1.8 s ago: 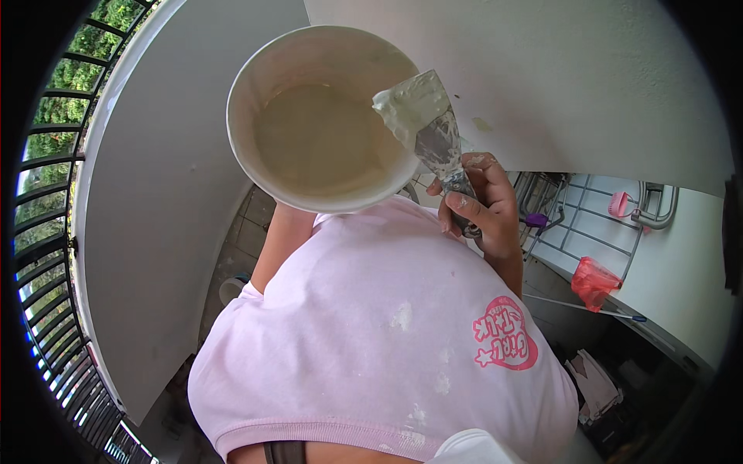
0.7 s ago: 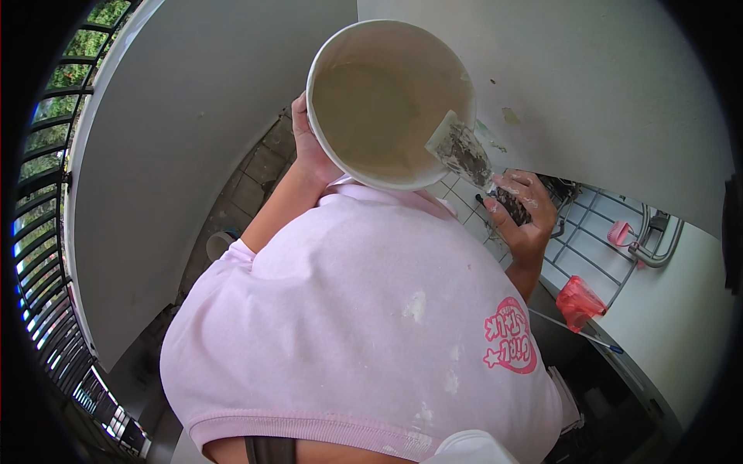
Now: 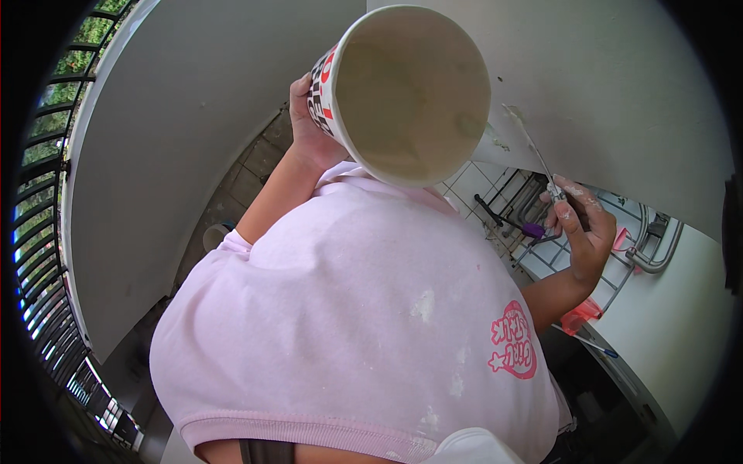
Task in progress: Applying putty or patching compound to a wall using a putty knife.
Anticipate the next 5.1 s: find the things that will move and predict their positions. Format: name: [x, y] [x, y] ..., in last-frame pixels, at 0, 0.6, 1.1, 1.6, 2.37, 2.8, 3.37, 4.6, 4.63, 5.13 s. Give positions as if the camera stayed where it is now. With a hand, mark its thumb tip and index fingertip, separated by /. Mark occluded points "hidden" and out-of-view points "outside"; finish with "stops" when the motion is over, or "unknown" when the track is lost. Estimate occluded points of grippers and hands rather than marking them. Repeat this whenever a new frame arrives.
white paper fried chicken bucket: [401, 96] [391, 80] [396, 103] [386, 85] [362, 88] [354, 87] [348, 83] [353, 84] [355, 87] [365, 94]
putty knife with black handle: [547, 174] [519, 149] [519, 130] [514, 139] [507, 121] [507, 119] [511, 123] [525, 124] [521, 121] [431, 135]
left hand: [303, 75]/[352, 62] [296, 70]/[347, 50] [288, 67]/[334, 51] [284, 73]/[328, 52] [270, 86]/[308, 62] [265, 87]/[300, 64] [261, 85]/[294, 61] [264, 86]/[303, 61] [265, 86]/[305, 63] [276, 91]/[320, 69]
right hand: [557, 205]/[557, 179] [546, 148]/[528, 145] [538, 121]/[524, 105] [532, 163]/[513, 132] [506, 142]/[516, 127] [506, 140]/[516, 125] [508, 141]/[520, 129] [509, 149]/[529, 137] [504, 149]/[522, 134] [445, 146]/[443, 136]

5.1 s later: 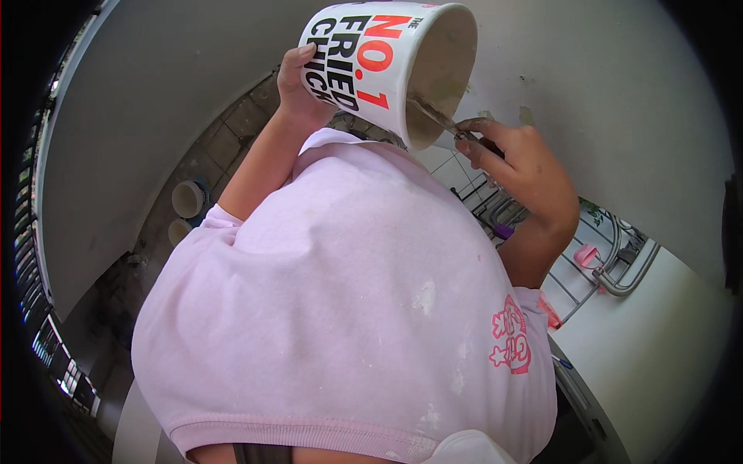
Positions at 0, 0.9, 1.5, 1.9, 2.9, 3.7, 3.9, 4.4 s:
white paper fried chicken bucket: [392, 70] [378, 66] [369, 65] [369, 67] [374, 51] stops
putty knife with black handle: [455, 129] [513, 153] [526, 130] [527, 135] [507, 132] [521, 129] [511, 143] [513, 139]
right hand: [469, 144]/[465, 133] [506, 171]/[525, 155] [523, 152]/[534, 139] [522, 154]/[535, 143] [492, 147]/[499, 140] [511, 144]/[518, 146] [502, 155]/[511, 155] [505, 152]/[513, 153]

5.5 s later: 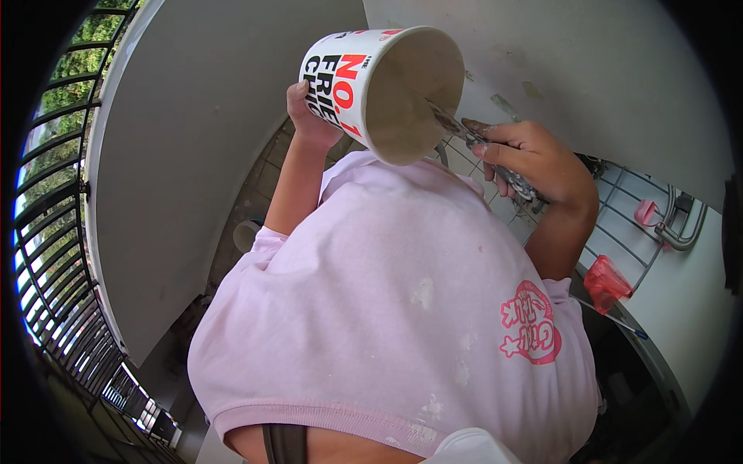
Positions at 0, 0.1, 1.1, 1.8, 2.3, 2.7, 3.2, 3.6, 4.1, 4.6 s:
white paper fried chicken bucket: [384, 90] [382, 87] [376, 73] [365, 72] [358, 72] [349, 68] [347, 64] [337, 61] stops
putty knife with black handle: [478, 146] [473, 152] [509, 120] [533, 107] [542, 130] [496, 106] [508, 123] [510, 117] [511, 99] [512, 116]
left hand: [290, 81]/[339, 58] [291, 81]/[340, 58] [294, 82]/[331, 57] [288, 89]/[319, 59] [281, 90]/[313, 59] [280, 84]/[314, 52] [270, 74]/[312, 42] [267, 76]/[303, 44] [286, 74]/[297, 41] [359, 107]/[298, 48]
right hand: [479, 150]/[477, 160] [475, 153]/[473, 167] [520, 147]/[516, 129] [538, 134]/[537, 113] [526, 148]/[543, 132] [496, 130]/[485, 135] [508, 135]/[489, 135] [511, 130]/[491, 130] [522, 112]/[507, 116] [522, 125]/[512, 128]

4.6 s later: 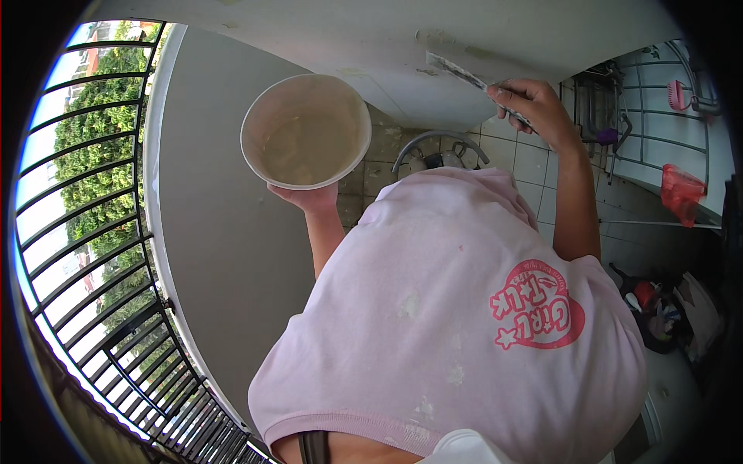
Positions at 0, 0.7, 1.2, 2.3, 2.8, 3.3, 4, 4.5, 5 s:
white paper fried chicken bucket: [305, 131] [305, 129] [359, 136] [383, 146] [418, 138] [408, 153] [375, 113] [367, 104] [373, 124]
putty knife with black handle: [478, 84] [501, 72] [460, 120] [375, 121] [387, 156] [389, 152] [460, 103] [453, 95] [476, 61]
left hand: [349, 155]/[272, 138] [304, 154]/[266, 138] [280, 150]/[293, 114] [363, 155]/[385, 129] [356, 163]/[391, 134] [336, 163]/[367, 138] [322, 127]/[350, 102] [316, 124]/[345, 94] [324, 133]/[350, 105]
right hand: [490, 87]/[489, 94] [511, 76]/[512, 87] [504, 149]/[480, 104] [414, 120]/[381, 103] [406, 149]/[391, 144] [413, 137]/[398, 125] [492, 132]/[480, 112] [484, 116]/[482, 93] [504, 83]/[496, 63]

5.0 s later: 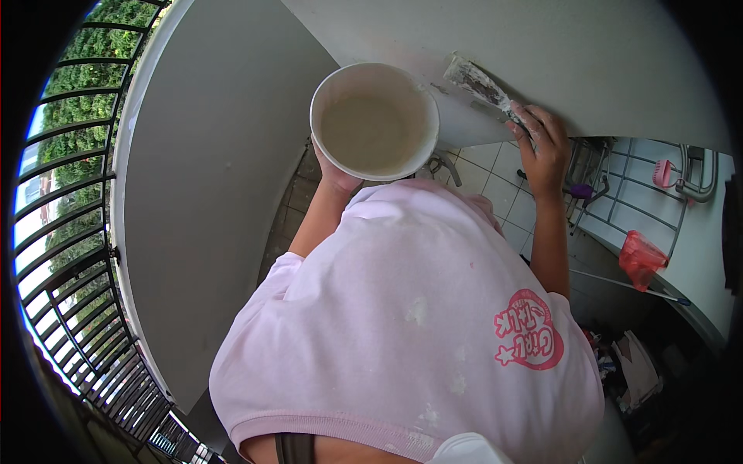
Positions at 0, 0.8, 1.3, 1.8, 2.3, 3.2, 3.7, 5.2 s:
white paper fried chicken bucket: [374, 122] [345, 119] [333, 122] [323, 118] [306, 118] [308, 113] [308, 112] [314, 121]
putty knife with black handle: [496, 96] [490, 118] [490, 113] [478, 108] [500, 125] [517, 101] [500, 92] [543, 138]
left hand: [324, 117]/[357, 97] [303, 130]/[331, 108] [297, 134]/[327, 112] [292, 126]/[323, 105] [284, 128]/[306, 109] [284, 125]/[310, 105] stops
right hand: [514, 124]/[514, 105] [497, 141]/[508, 128] [488, 142]/[500, 129] [477, 136]/[491, 124] [496, 156]/[508, 144] [530, 125]/[545, 125] [509, 111]/[527, 110] [549, 157]/[562, 159]

